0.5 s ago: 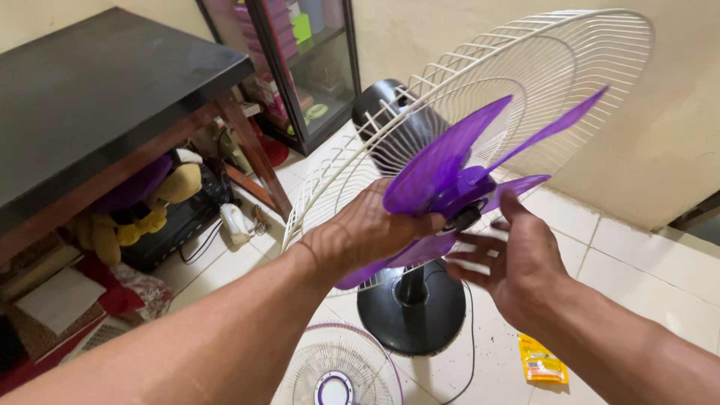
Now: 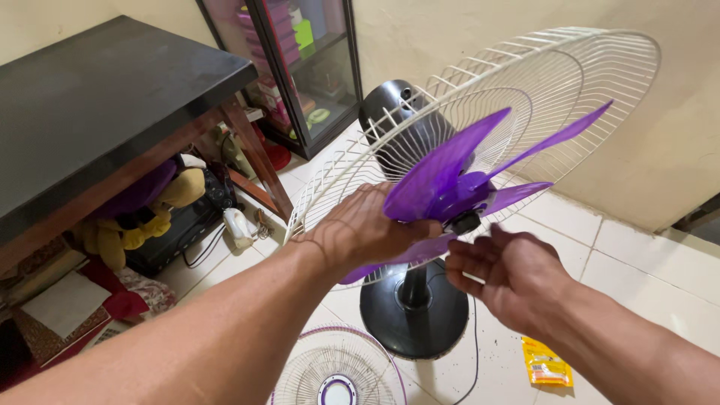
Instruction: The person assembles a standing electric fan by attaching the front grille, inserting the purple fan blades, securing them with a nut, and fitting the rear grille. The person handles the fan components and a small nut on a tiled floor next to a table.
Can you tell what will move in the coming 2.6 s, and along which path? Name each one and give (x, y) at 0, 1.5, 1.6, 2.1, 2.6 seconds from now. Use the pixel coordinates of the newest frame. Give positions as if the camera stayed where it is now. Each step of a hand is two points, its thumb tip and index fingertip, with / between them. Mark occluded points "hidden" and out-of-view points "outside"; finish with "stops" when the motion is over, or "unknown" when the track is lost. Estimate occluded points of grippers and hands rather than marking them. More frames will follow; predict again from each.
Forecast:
purple fan blades: (464, 198) (461, 202) (465, 203) (499, 260) (516, 309)
black blade nut: (465, 222) (463, 235) (467, 236) (501, 287) (547, 345)
black standing fan with white rear grille: (419, 146) (422, 143) (427, 143) (416, 161) (391, 189)
left hand: (438, 228)/(427, 221) (413, 268)/(422, 227) (408, 277)/(421, 226) (406, 309)/(397, 194) (441, 382)/(440, 377)
right hand: (493, 226)/(476, 233) (491, 180)/(457, 191) (492, 180)/(462, 187) (532, 239)/(505, 246) (558, 288)/(513, 313)

